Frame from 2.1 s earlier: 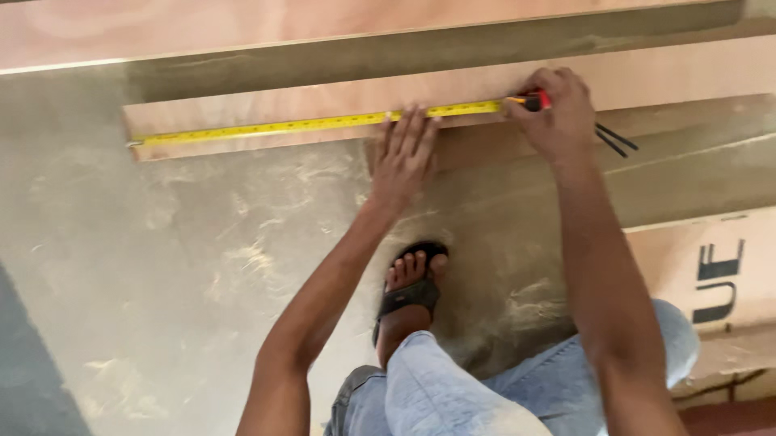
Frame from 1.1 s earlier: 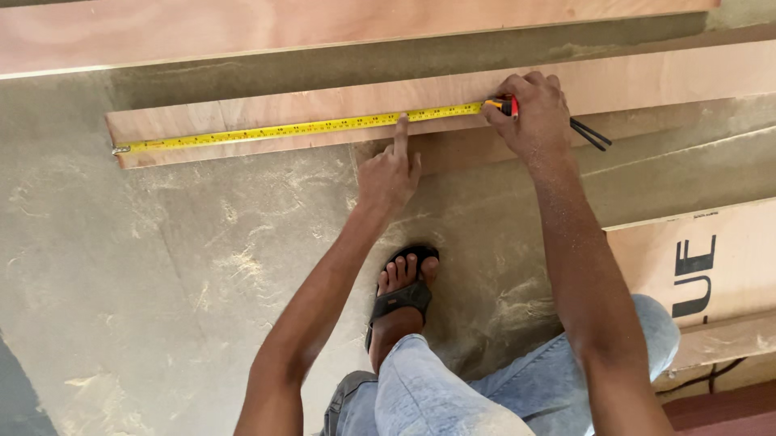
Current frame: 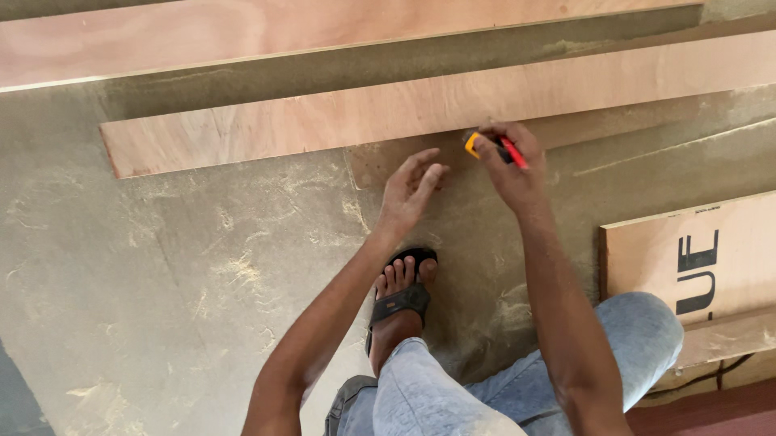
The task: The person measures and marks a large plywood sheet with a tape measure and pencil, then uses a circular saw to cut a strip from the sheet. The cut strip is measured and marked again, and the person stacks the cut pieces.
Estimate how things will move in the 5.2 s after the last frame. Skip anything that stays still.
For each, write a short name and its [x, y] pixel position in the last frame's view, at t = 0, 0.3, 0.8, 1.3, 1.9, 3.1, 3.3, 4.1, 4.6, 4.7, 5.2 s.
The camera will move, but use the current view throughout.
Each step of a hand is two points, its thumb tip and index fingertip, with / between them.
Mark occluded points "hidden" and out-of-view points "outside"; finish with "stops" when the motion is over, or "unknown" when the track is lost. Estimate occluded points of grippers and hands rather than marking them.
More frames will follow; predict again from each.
yellow and black tape measure: [485, 145] [435, 147] [430, 172] [347, 128] [330, 129] [342, 134] stops
red carpenter pencil: [513, 151] [463, 177] [475, 171] [559, 97] [541, 94] [555, 95] [565, 94] [567, 103] [560, 104] [542, 107] [491, 101]
left hand: [437, 170]/[437, 151] [438, 150]/[441, 135] [449, 168]/[441, 150] [368, 129]/[367, 108] [382, 109]/[381, 105] [394, 113]/[396, 109] stops
right hand: [478, 141]/[484, 129] [453, 151]/[452, 136] [453, 165]/[448, 150] [543, 89]/[542, 85] [530, 82]/[532, 76] [545, 79]/[545, 73] [554, 79]/[550, 72] [550, 104]/[547, 95] [540, 105]/[537, 98] [523, 109]/[520, 102] [473, 107]/[470, 99]

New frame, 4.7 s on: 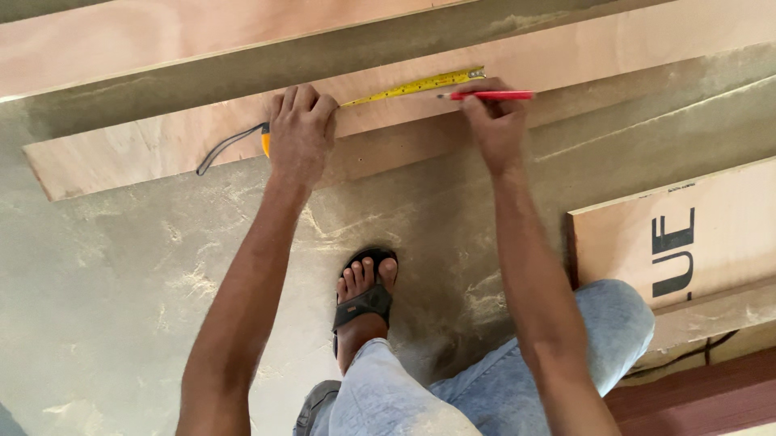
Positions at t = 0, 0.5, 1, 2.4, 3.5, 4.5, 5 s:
red carpenter pencil: [489, 96] [431, 94] [408, 108] [450, 92] [445, 95] stops
right hand: [469, 98]/[464, 92] [413, 101]/[408, 92] [395, 109]/[385, 102] [433, 99]/[428, 91] stops

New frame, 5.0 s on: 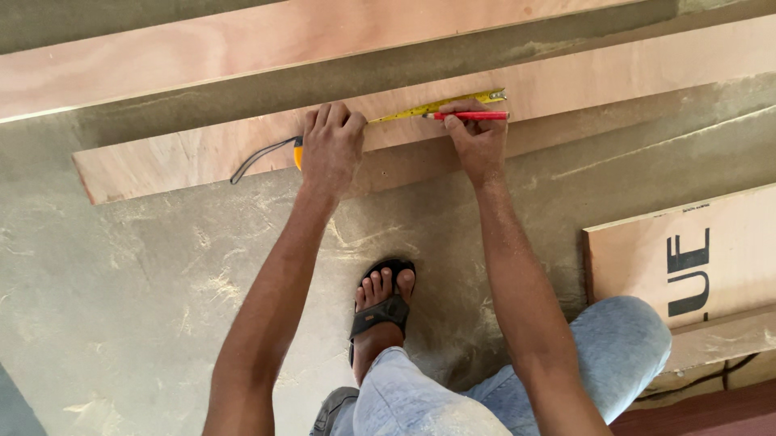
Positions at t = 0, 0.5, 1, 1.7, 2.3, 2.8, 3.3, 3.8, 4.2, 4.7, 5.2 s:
yellow and black tape measure: [304, 153] [304, 152] [305, 153] [305, 152] [340, 180] [346, 186] [402, 157] [417, 171] [448, 180] [426, 156] [415, 190]
red carpenter pencil: [468, 116] [468, 115] [469, 116] [472, 116] [461, 146] [371, 189] [419, 159] [431, 172] [458, 175] [437, 150] [451, 163]
left hand: [359, 128]/[358, 124] [358, 128]/[359, 124] [359, 128]/[359, 124] [360, 127]/[360, 122] [330, 122]/[323, 108] [302, 129]/[309, 109] [386, 148]/[395, 151] [320, 131]/[330, 119] [307, 123]/[313, 103] [399, 147]/[397, 125] [401, 157]/[422, 152]
right hand: [450, 117]/[446, 111] [449, 117]/[445, 110] [449, 117]/[445, 111] [457, 117]/[452, 112] [450, 136]/[440, 125] [348, 194]/[354, 158] [393, 159]/[408, 140] [411, 175]/[415, 152] [446, 177]/[447, 161] [422, 155]/[432, 124] [437, 159]/[451, 132]

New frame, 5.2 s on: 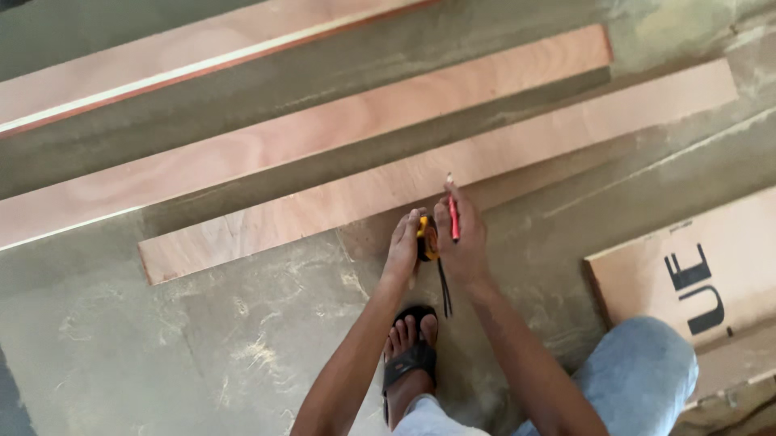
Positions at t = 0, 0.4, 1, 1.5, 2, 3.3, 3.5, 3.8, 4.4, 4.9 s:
yellow and black tape measure: [427, 239] [452, 237] [472, 252] stops
red carpenter pencil: [453, 211] [480, 208] [507, 221] [504, 232] stops
long pinkish plywood strip: [443, 171] [443, 171] [443, 171] [426, 173] [317, 123] [352, 100] [766, 205] stops
narrow dusty brown plywood strip: [737, 361] [737, 361] [737, 361] [737, 361] [737, 361] [737, 361] [737, 361] [737, 361] outside outside
left hand: [410, 214]/[427, 209] [448, 222]/[461, 227] [470, 234]/[458, 220] [414, 210]/[388, 159] [310, 172]/[277, 112] [300, 169]/[271, 106] [400, 176]/[393, 123] [574, 267]/[591, 237] [668, 393]/[657, 383] outside
right hand: [441, 209]/[449, 186] [472, 224]/[477, 238] [499, 220]/[515, 202] [493, 185]/[496, 129] [407, 136]/[402, 80] [464, 146]/[479, 109] [510, 222]/[521, 214] [607, 282]/[624, 279] [619, 415]/outside outside

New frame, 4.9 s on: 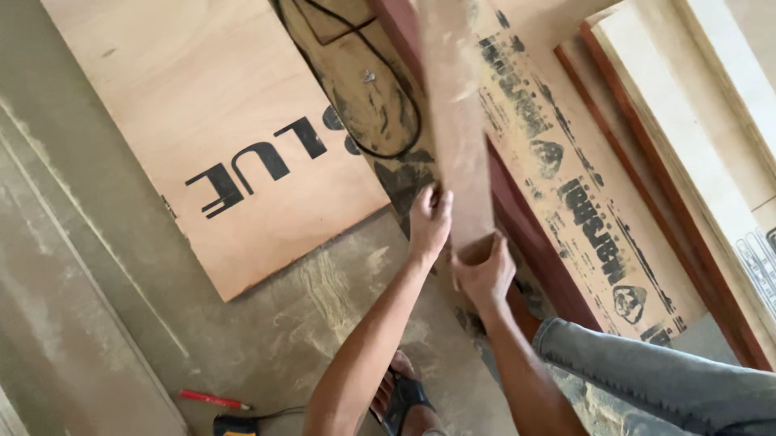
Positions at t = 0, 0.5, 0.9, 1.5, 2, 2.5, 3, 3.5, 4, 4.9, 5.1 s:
narrow dusty brown plywood strip: [457, 115] [488, 94] [479, 39] [479, 39] [479, 39] [479, 39] [479, 39] [479, 39] hidden hidden hidden
wide plywood board printed BLUE: [218, 115] [218, 115] [257, 114] [261, 63] [247, 34] outside hidden hidden hidden hidden hidden
left hand: [446, 189]/[444, 185] [305, 210]/[283, 198] [270, 249]/[237, 246] [307, 167]/[287, 181] [267, 136]/[265, 124] outside/[43, 174] unknown
right hand: [454, 252]/[492, 229] [445, 162]/[458, 138] [390, 171]/[393, 174] [295, 110]/[318, 74] [329, 137]/[342, 114] [379, 107]/[439, 114] unknown

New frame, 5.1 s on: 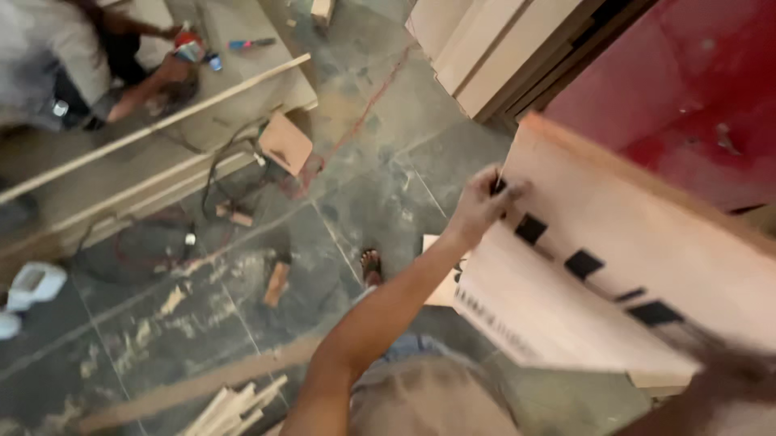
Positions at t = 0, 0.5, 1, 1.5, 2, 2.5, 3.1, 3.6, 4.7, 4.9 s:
wide plywood board printed BLUE: [606, 266] outside outside outside outside outside outside outside outside outside
left hand: [528, 184]/[519, 187] outside outside outside outside outside outside outside outside outside

